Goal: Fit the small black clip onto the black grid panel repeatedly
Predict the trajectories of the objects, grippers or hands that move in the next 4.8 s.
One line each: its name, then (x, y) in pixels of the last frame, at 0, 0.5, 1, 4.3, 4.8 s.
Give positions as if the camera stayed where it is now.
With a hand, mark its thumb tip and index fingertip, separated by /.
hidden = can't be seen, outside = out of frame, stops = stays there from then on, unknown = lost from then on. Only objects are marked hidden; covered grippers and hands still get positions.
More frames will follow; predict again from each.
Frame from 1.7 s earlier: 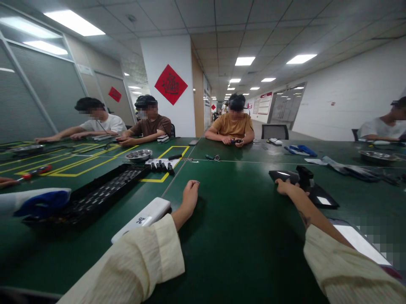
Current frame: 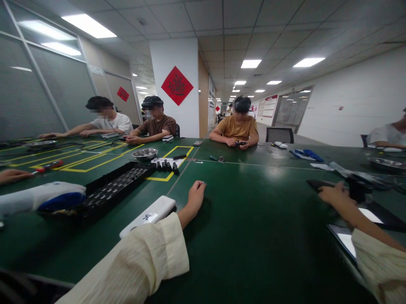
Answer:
black rectangular panel: (353, 203) (353, 200) (353, 200) (321, 185) (248, 197)
small black clip with metal bracket: (358, 188) hidden hidden (207, 205) (207, 205)
left hand: (205, 184)/(205, 187) (205, 184)/(205, 187) (204, 183)/(205, 186) (290, 301)/(274, 289) (286, 290)/(270, 280)

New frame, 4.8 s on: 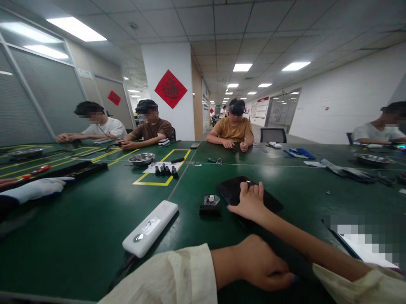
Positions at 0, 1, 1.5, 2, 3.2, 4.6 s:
black rectangular panel: (249, 196) (242, 207) stops
small black clip with metal bracket: (210, 206) (210, 206) (210, 206) (210, 206) (210, 206) (249, 186)
left hand: (292, 283)/(276, 275) (287, 282)/(269, 273) (287, 279)/(268, 271) (286, 279)/(268, 272) (291, 286)/(270, 278) (295, 296)/(272, 284)

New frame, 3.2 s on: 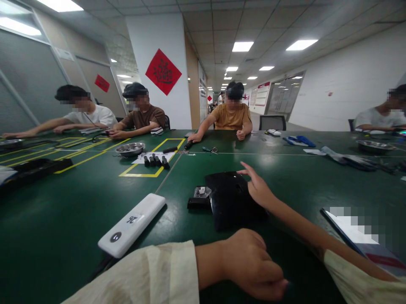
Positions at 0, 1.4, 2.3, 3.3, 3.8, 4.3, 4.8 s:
small black clip with metal bracket: (200, 199) (242, 178) (239, 182) stops
left hand: (283, 291)/(261, 280) (288, 302)/(262, 288) (286, 301)/(262, 286) (278, 277)/(264, 272) (216, 180)/(223, 185) (219, 182)/(223, 191) (218, 182)/(223, 188)
right hand: (248, 182)/(240, 164) (241, 171)/(234, 165) (233, 167)/(232, 159) (251, 182)/(248, 182) (229, 176)/(227, 175) (224, 183)/(221, 183) (226, 173)/(231, 165)

